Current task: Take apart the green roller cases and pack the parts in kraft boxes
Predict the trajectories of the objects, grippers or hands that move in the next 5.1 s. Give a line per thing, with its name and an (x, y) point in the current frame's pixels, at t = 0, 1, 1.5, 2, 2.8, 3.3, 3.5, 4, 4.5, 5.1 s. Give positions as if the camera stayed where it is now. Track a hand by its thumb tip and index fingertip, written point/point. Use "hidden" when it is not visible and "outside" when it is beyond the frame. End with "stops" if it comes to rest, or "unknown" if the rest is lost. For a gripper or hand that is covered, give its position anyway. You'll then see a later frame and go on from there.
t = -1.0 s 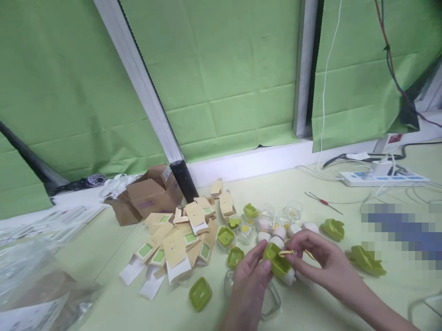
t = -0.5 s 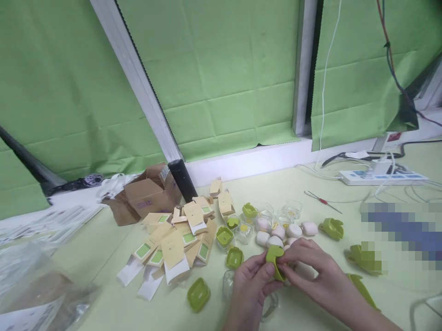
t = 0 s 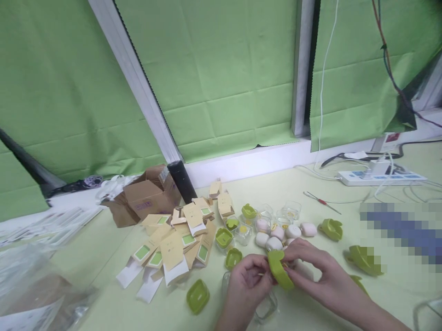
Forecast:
green roller case lid: (279, 268) (360, 219) (359, 230) stops
green roller case lid: (198, 296) (198, 296) hidden hidden (277, 276) (278, 281) (277, 279) (284, 281) (293, 306) (332, 239)
left hand: (274, 272)/(268, 271) (239, 256)/(243, 258) unknown
right hand: (286, 265)/(282, 269) (352, 215)/(355, 211) (315, 240)/(315, 246) (314, 253)/(317, 256) (283, 273)/(283, 277) (283, 278)/(280, 285) (279, 278)/(275, 282) (283, 277)/(281, 287) (295, 312)/(272, 292) (328, 247)/(317, 234)

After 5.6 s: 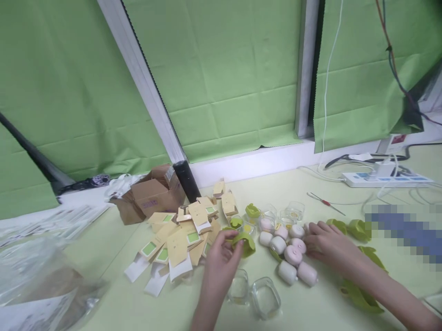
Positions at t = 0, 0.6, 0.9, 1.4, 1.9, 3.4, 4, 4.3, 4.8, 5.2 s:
green roller case lid: (242, 242) (271, 250) (279, 257) (283, 263) (285, 277) (327, 244) stops
green roller case lid: (229, 236) (229, 236) (229, 236) (229, 236) (229, 236) (230, 239) (232, 239) (240, 244) (259, 249) (267, 247)
small yellow clip: hidden hidden hidden hidden hidden hidden hidden hidden (281, 236) (273, 231)
white roller: (287, 272) (287, 272) hidden hidden hidden (279, 291) stops
pale pink roller: (293, 255) (293, 255) hidden hidden hidden (275, 268) (259, 280) stops
white roller: (278, 245) (278, 245) (278, 245) (278, 245) (278, 245) (269, 253) (265, 256) stops
left hand: (241, 240)/(239, 238) (264, 255)/(263, 246) (277, 263)/(279, 253) (285, 275)/(282, 265) (282, 276)/(271, 275) (233, 248)/(234, 245) (235, 249)/(234, 242) (244, 252)/(231, 237) (250, 247)/(258, 244) (258, 250)/(264, 244)
right hand: (310, 247)/(311, 255) (311, 238)/(305, 236) (289, 267)/(281, 264) (286, 265)/(287, 277) (298, 287)/(275, 257) (295, 274)/(285, 278) (279, 229)/(280, 233) (281, 232)/(274, 234) (288, 234)/(284, 238) (284, 237)/(279, 238)

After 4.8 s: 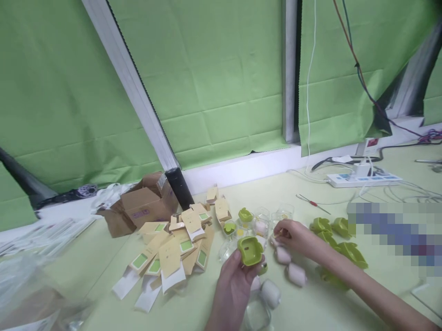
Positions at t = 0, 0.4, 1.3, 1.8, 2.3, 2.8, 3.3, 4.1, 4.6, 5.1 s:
green roller case lid: (251, 251) (258, 249) (260, 254) (265, 258) (267, 264) (260, 268) (268, 273) (310, 207) (307, 215) (307, 215)
small yellow clip: (274, 238) (264, 233) hidden hidden hidden (263, 264) (269, 274) hidden hidden hidden
left hand: (243, 251)/(251, 247) (250, 253)/(257, 247) (257, 258)/(261, 254) (263, 261)/(266, 264) (263, 264)/(264, 272) (267, 272)/(253, 271) (270, 280)/(255, 274) (242, 252)/(241, 254) (227, 236)/(228, 226) (231, 240)/(230, 232)
right hand: (280, 236)/(277, 240) (274, 238)/(270, 240) (268, 258)/(261, 258) (272, 255)/(266, 261) (273, 254)/(273, 264) (268, 267)/(264, 267) (269, 289)/(256, 248) (307, 207)/(305, 201) (289, 240)/(289, 247) (296, 240)/(290, 244)

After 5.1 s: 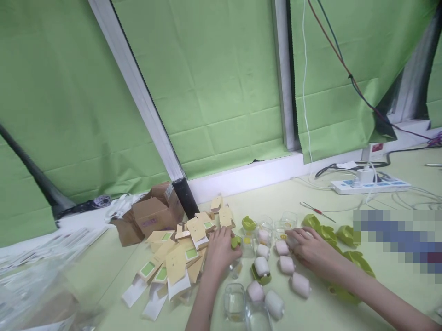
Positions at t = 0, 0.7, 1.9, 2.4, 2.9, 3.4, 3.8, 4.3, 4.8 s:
green roller case lid: (235, 242) (235, 255) (252, 250) (265, 255) (272, 266) (271, 262) (276, 271) (273, 276) (270, 264)
white roller: hidden (293, 241) (305, 269) stops
left hand: (234, 248)/(234, 240) (232, 252)/(233, 247) (242, 246)/(253, 246) (257, 254)/(267, 251) (266, 259)/(274, 267) (264, 257)/(274, 269) (274, 276)/(270, 281) (274, 283)/(266, 278) (269, 266)/(265, 267)
right hand: (300, 249)/(294, 253) (300, 245)/(292, 241) (297, 238)/(299, 249) (278, 254)/(272, 246) (279, 264)/(274, 270) (278, 261)/(275, 271) (273, 273)/(284, 276) (270, 279)/(273, 287) (270, 268)/(270, 270)

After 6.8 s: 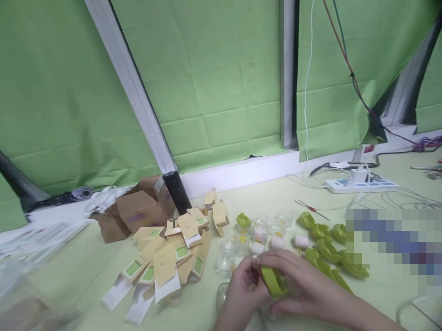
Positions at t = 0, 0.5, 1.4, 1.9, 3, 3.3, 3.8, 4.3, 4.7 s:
green roller case lid: (273, 280) (314, 192) (317, 218) stops
green roller case lid: (243, 221) (243, 221) (244, 220) (241, 221) (254, 253) (250, 250) (260, 255) (263, 262) (265, 261)
small yellow clip: hidden hidden hidden hidden (274, 240) (271, 240) (266, 241) (267, 252) (267, 260)
left hand: (267, 282)/(259, 276) (261, 268)/(258, 259) (241, 221)/(238, 214) (238, 216)/(240, 213) (247, 252)/(253, 250) (239, 250)/(248, 250) (252, 255)/(262, 255) (261, 262)/(263, 270) (260, 262)/(265, 266)
right hand: (281, 311)/(259, 267) (305, 199)/(312, 184) (290, 249)/(298, 263) (284, 249)/(292, 257) (274, 257)/(276, 263) (276, 278)/(270, 279) (273, 245)/(263, 243) (271, 267)/(262, 269) (277, 265)/(266, 269)

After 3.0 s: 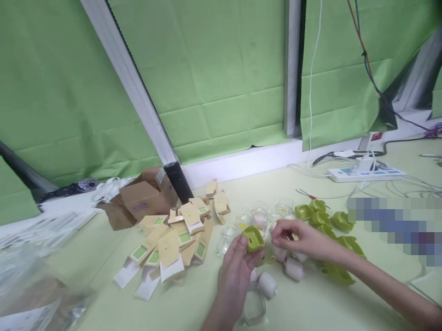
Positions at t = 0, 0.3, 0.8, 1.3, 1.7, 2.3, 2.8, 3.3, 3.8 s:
green roller case lid: (253, 239) (249, 236) (259, 241) (262, 247) (263, 246) (263, 261) (277, 251) (334, 202) (334, 209)
small yellow clip: (274, 227) (271, 228) (265, 228) (265, 238) (266, 246) (266, 260) hidden hidden hidden
left hand: (247, 239)/(252, 237) (239, 236)/(247, 236) (251, 241)/(261, 241) (260, 247)/(262, 255) (259, 247)/(264, 251) (266, 265)/(264, 262) (258, 259)/(254, 263) (250, 246)/(248, 254) (242, 243)/(242, 251)
right hand: (273, 243)/(275, 248) (274, 262)/(269, 263) (272, 231)/(262, 230) (270, 252)/(261, 254) (275, 250)/(264, 254) (275, 278)/(261, 236) (277, 264)/(265, 239) (324, 198)/(331, 195) (331, 278)/(320, 269)

